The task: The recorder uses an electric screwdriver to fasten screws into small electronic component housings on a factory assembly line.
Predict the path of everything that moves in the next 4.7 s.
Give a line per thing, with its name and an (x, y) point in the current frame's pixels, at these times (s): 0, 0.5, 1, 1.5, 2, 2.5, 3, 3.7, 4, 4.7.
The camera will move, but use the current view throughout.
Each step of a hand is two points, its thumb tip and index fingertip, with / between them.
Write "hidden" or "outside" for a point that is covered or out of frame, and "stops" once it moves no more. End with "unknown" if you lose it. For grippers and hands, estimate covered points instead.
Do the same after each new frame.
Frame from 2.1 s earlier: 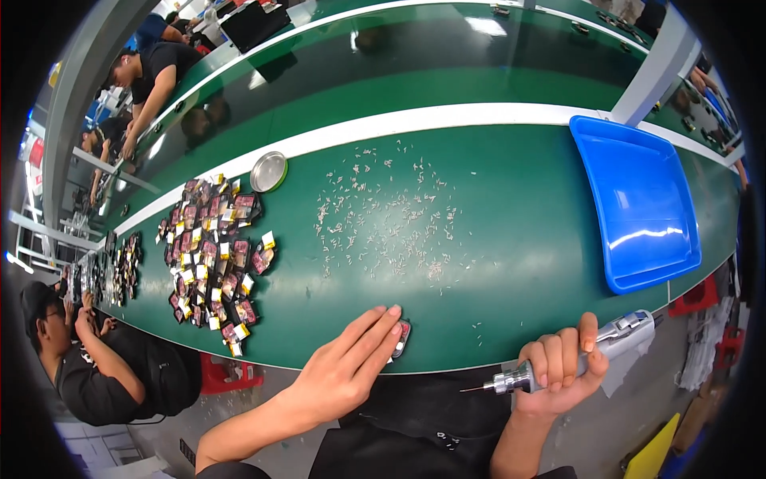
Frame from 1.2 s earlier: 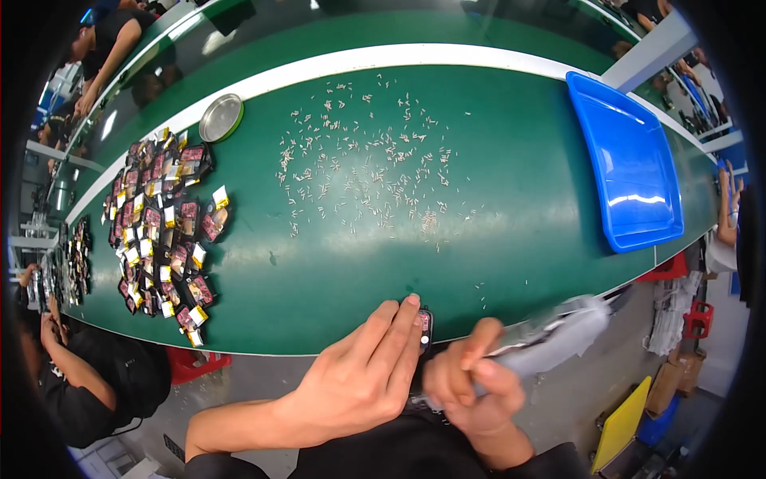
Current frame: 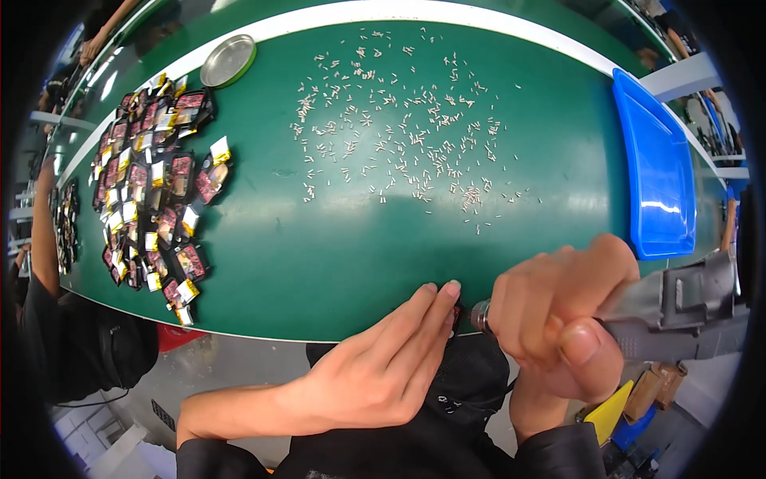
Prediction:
silver electric screwdriver: (616, 307) (639, 340) (637, 295) (629, 281) (630, 286) (625, 294) (617, 372) (633, 379) (629, 363) (636, 307)
small black and pink component housing: (454, 316) (424, 321) hidden hidden hidden hidden hidden hidden hidden hidden
left hand: (420, 343)/(434, 317) (395, 343)/(416, 307) (88, 223)/(89, 205) (461, 292)/(495, 268) (469, 276)/(509, 260) (422, 316)/(431, 321) (464, 396)/(468, 395) (463, 372)/(462, 376) (473, 386)/(477, 386) (469, 227)/(438, 255)
right hand: (567, 329)/(570, 310) (646, 356)/(633, 336) (650, 277)/(647, 271) (648, 266)/(645, 263) (644, 269)/(642, 269) (647, 278)/(645, 273) (659, 365)/(658, 357) (643, 384)/(643, 371) (632, 360)/(627, 356) (654, 290)/(650, 285)

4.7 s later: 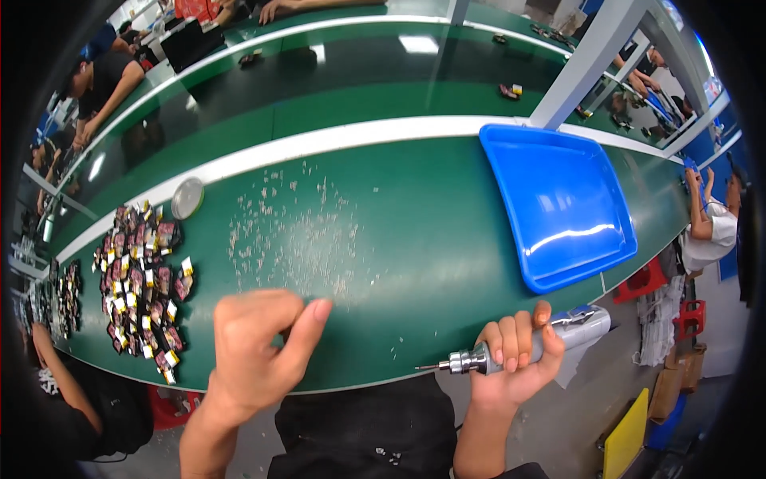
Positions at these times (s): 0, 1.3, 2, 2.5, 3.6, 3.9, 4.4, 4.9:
silver electric screwdriver: (533, 344) (558, 335) (491, 386) (418, 402) (434, 349) (419, 340) (404, 351) (522, 347)
small black and pink component housing: (510, 91) (483, 111) (332, 359) (335, 367) (339, 365) (343, 366) (331, 364) (147, 299)
left hand: (316, 312)/(298, 331) (430, 143)/(467, 120) (319, 376)/(334, 347) (331, 388)/(343, 359) (331, 393)/(340, 371) (331, 397)/(339, 375) (323, 401)/(338, 367) (183, 305)/(169, 275)
right hand: (553, 322)/(544, 319) (564, 335)/(550, 336) (505, 379)/(496, 381) (380, 409)/(371, 404) (457, 335)/(447, 337) (430, 338)/(430, 338) (347, 367)/(378, 359) (530, 339)/(528, 332)

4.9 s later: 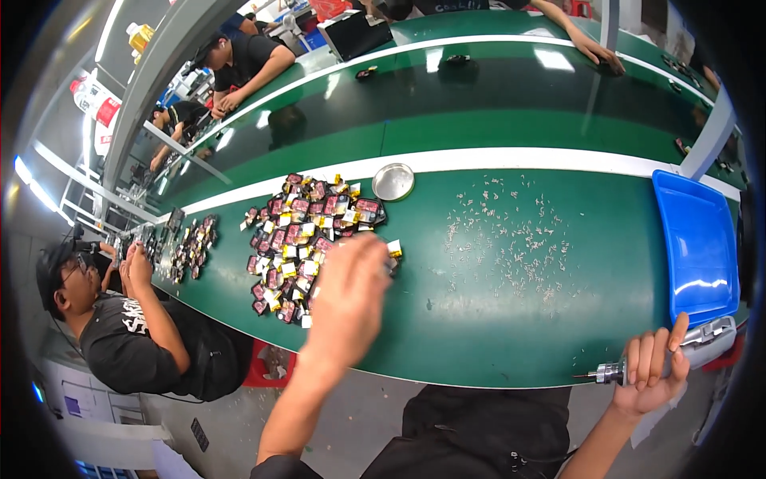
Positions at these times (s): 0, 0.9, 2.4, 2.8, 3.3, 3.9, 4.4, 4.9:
silver electric screwdriver: (668, 358) (668, 354) (642, 397) (645, 395) (658, 365) (673, 356) (673, 356) (653, 369)
small black and pink component housing: hidden (668, 146) (668, 146) (668, 146) (668, 146) (668, 146) (642, 156) (537, 357)
left hand: (380, 278)/(381, 246) (558, 359)/(580, 342) (532, 409)/(538, 419) (543, 405)/(539, 409) (514, 322)/(512, 328) (638, 149)/(634, 122) (622, 164)/(640, 146) (491, 372)/(530, 348)
right hand: (676, 351)/(674, 347) (681, 340)/(680, 336) (673, 387)/(670, 377) (669, 388)/(666, 381) (668, 360)/(667, 352) (662, 354)/(656, 346) (665, 355)/(658, 351) (665, 356)/(660, 356)

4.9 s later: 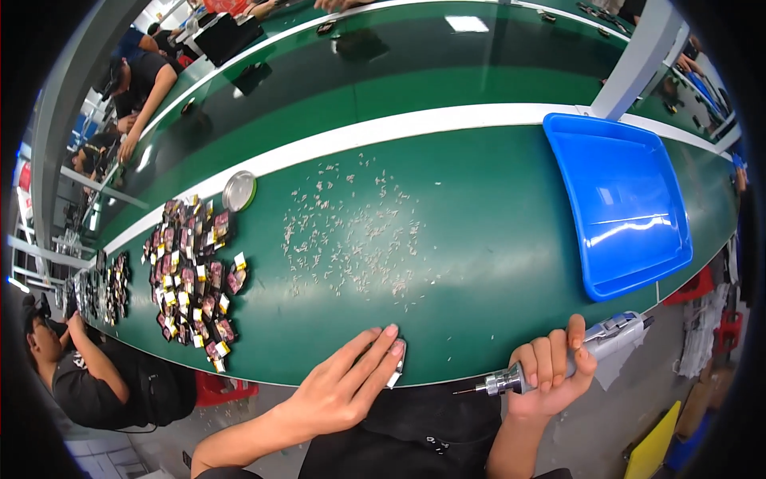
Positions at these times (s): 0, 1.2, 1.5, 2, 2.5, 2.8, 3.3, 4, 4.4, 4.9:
silver electric screwdriver: (567, 359) (525, 400) (520, 377) (504, 359) (488, 368) (489, 377) (563, 348) (571, 344) (566, 354) (559, 369)
small black and pink component housing: (396, 362) (415, 376) (418, 379) (418, 381) (422, 378) (423, 374) (148, 285) hidden hidden hidden
left hand: (366, 373)/(397, 348) (391, 389)/(407, 366) (388, 396)/(406, 371) (390, 395)/(405, 373) (394, 393)/(409, 370) (395, 399)/(406, 370) (167, 289)/(154, 263) (436, 353)/(453, 332) (394, 337)/(402, 330) (402, 398)/(400, 397)
right hand: (583, 343)/(576, 343) (521, 407)/(515, 397) (530, 379)/(526, 369) (502, 361)/(502, 354) (438, 384)/(462, 382) (442, 392)/(456, 387) (569, 336)/(564, 332) (591, 328)/(585, 326) unknown

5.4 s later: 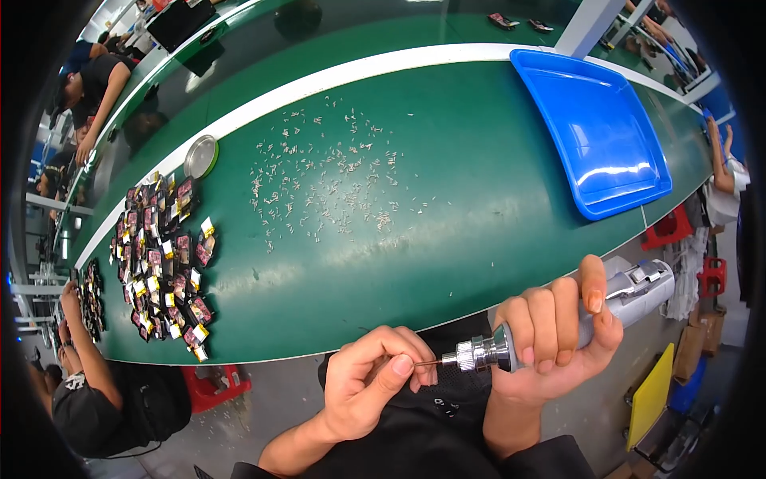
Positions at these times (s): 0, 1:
silver electric screwdriver: (565, 323) (574, 269)
left hand: (405, 360)/(422, 368) (425, 144)/(406, 161)
right hand: (608, 300)/(594, 301) (583, 251)/(573, 246)

